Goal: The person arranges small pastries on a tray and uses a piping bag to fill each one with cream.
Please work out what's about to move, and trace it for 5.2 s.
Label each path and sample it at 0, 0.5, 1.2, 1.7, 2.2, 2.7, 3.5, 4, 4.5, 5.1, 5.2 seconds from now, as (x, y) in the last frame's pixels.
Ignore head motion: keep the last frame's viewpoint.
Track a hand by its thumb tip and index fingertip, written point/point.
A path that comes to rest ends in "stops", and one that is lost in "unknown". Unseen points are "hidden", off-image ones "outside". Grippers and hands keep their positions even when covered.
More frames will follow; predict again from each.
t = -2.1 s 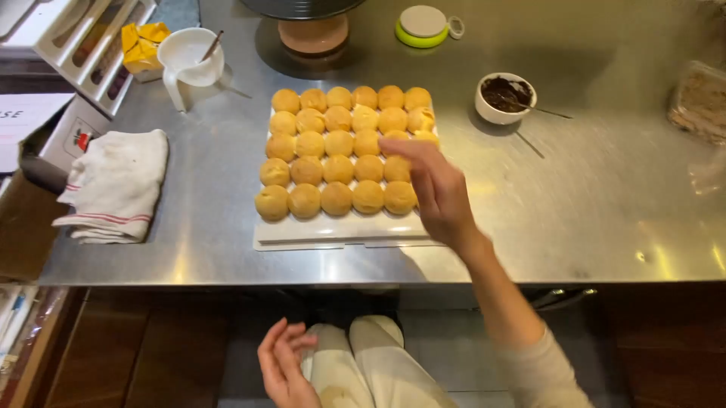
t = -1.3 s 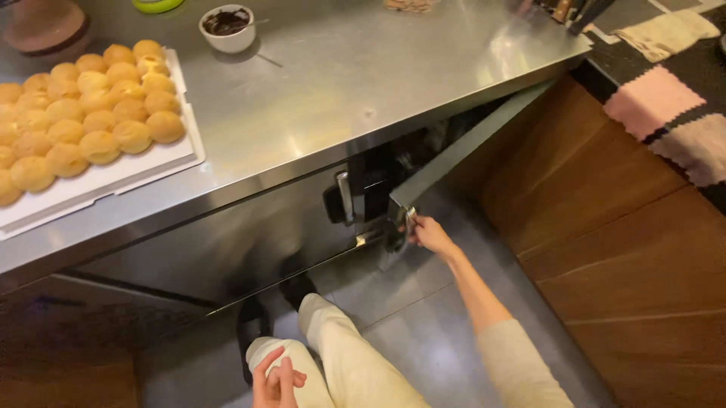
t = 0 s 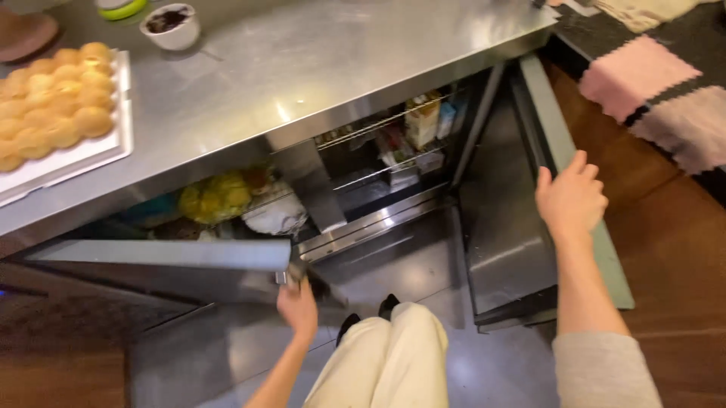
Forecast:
stainless steel fridge door (right-hinged): (528, 204) (530, 195) (536, 210) (535, 196) (534, 183) (534, 183) (561, 214) (490, 193) (442, 152) stops
stainless steel fridge door (left-hinged): (176, 272) (175, 343) (241, 235) (279, 203) stops
piping bag of white cream: hidden hidden hidden hidden hidden (384, 199) (399, 165) (429, 98) outside outside outside
left hand: (303, 279)/(303, 289) (277, 399)/(267, 387) (312, 245)/(288, 236) (390, 170)/(372, 169) (388, 158)/(382, 164) (371, 217)/(376, 209) unknown
right hand: (544, 170)/(583, 157) (553, 159)/(597, 146) (535, 153)/(578, 144) unknown

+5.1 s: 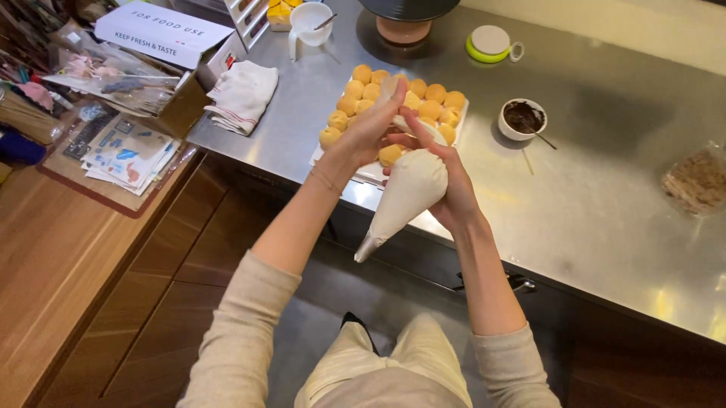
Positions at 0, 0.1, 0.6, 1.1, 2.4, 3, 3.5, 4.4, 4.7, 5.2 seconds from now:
piping bag of white cream: (408, 187) (402, 172) (446, 113) (420, 92) (410, 107) (410, 106) (403, 104) (403, 116) (406, 120) (411, 120)
left hand: (408, 79)/(416, 117) (408, 91)/(415, 115) (427, 129)/(418, 90) (402, 109)/(409, 87) (388, 118)/(415, 126) (388, 116)/(414, 124) (381, 112)/(410, 120) (379, 123)/(411, 130) (381, 128)/(413, 135) (387, 127)/(417, 133)
right hand: (427, 142)/(405, 112) (419, 133)/(411, 107) (459, 94)/(455, 112) (443, 73)/(437, 82) (425, 73)/(418, 90) (426, 76)/(418, 91) (419, 70)/(407, 93) (420, 86)/(405, 107) (414, 98)/(406, 110) (421, 98)/(414, 108)

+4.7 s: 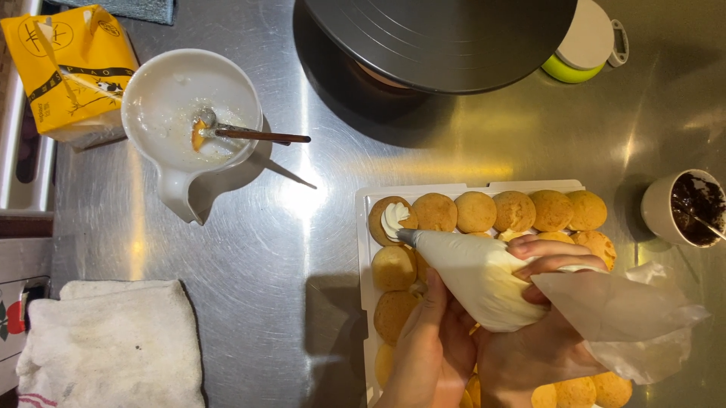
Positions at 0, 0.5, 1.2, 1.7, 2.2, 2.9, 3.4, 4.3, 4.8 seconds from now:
piping bag of white cream: (503, 281) (513, 278) (567, 274) (532, 262) (532, 253) (523, 265) (530, 273) (586, 258) (571, 252)
left hand: (431, 271)/(477, 251) (440, 267)/(485, 250) (485, 267)/(524, 253) (478, 260)/(514, 259) (475, 253)/(513, 251) (463, 268)/(499, 262) (470, 275)/(504, 265) (498, 297)/(523, 257) (534, 303)/(521, 260)
right hand: (555, 285)/(539, 308) (570, 283)/(553, 297) (709, 291)/(630, 301) (628, 266)/(596, 289) (600, 251)/(577, 288) (585, 263)/(564, 285) (592, 271)/(570, 298) outside/(646, 278) (688, 287)/(633, 277)

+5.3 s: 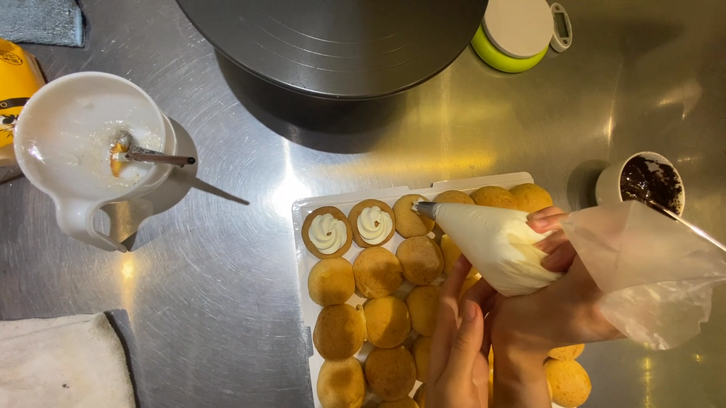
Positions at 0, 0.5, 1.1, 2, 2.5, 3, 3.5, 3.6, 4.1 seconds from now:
piping bag of white cream: (516, 247) (508, 259) (517, 262) (563, 253) (560, 248) (549, 257) (551, 269) (554, 269) (562, 257)
left hand: (470, 306)/(466, 256) (463, 316)/(463, 265) (474, 315)/(476, 268) (531, 311)/(529, 264) (514, 300)/(512, 252) (506, 315)/(504, 262) (510, 325)/(507, 272) (513, 325)/(509, 274) (520, 310)/(518, 262)
right hand: (584, 257)/(562, 285) (597, 255)/(554, 290) (624, 282)/(562, 285) (689, 290)/(612, 284) (673, 279)/(602, 278) (684, 308)/(593, 291) (639, 261)/(613, 262) (636, 263)/(609, 289) (645, 247)/(662, 242)

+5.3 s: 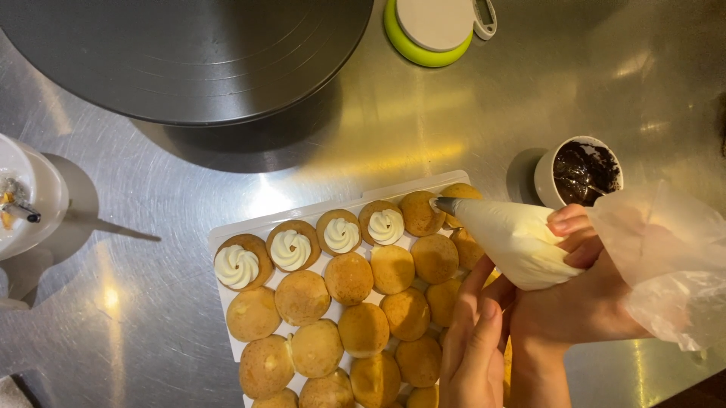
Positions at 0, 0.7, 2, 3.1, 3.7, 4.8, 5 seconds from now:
piping bag of white cream: (531, 243) (520, 256) (571, 243) (559, 235) (557, 249) (582, 225) (575, 261)
left hand: (489, 304)/(496, 250) (479, 322)/(482, 265) (515, 306)/(512, 248) (526, 297)/(525, 245) (524, 313)/(522, 257) (537, 294)/(525, 236) (534, 351)/(516, 271)
right hand: (657, 274)/(581, 275) (669, 330)/(558, 244) (703, 252)/(636, 268) (654, 243)/(607, 271) (698, 311)/(596, 280) outside/(652, 243) outside/(662, 279)

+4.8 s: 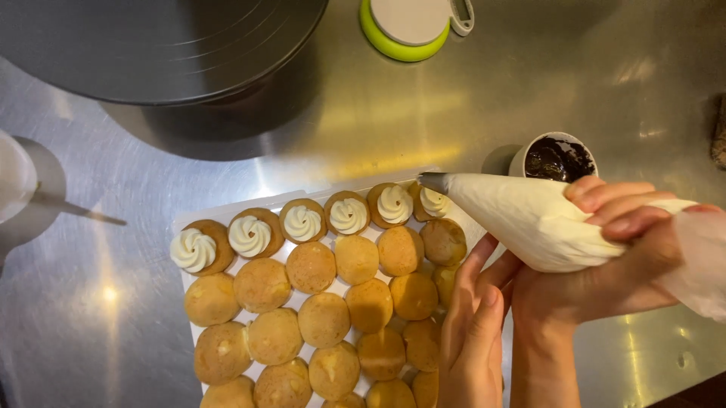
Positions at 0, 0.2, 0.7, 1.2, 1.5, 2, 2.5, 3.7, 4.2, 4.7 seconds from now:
piping bag of white cream: (544, 222) (533, 258) (349, 312) (342, 311) (333, 312) (325, 338) (342, 336) (387, 310) (366, 318) (378, 332)
left hand: (493, 291)/(493, 234) (482, 347)/(479, 268) (296, 395)/(328, 316) (291, 387)/(327, 312) (277, 394)/(321, 315) outside/(322, 329) outside/(336, 328) (325, 375)/(372, 306) (315, 388)/(358, 311) (322, 407)/(364, 327)
right hand: (688, 239)/(613, 241) (684, 255)/(619, 277) (468, 383)/(415, 329) (457, 404)/(400, 339) (457, 406)/(395, 338) (393, 384)/(383, 369) (437, 388)/(399, 358) (484, 361)/(454, 336) (470, 394)/(428, 353) (454, 359)/(434, 368)

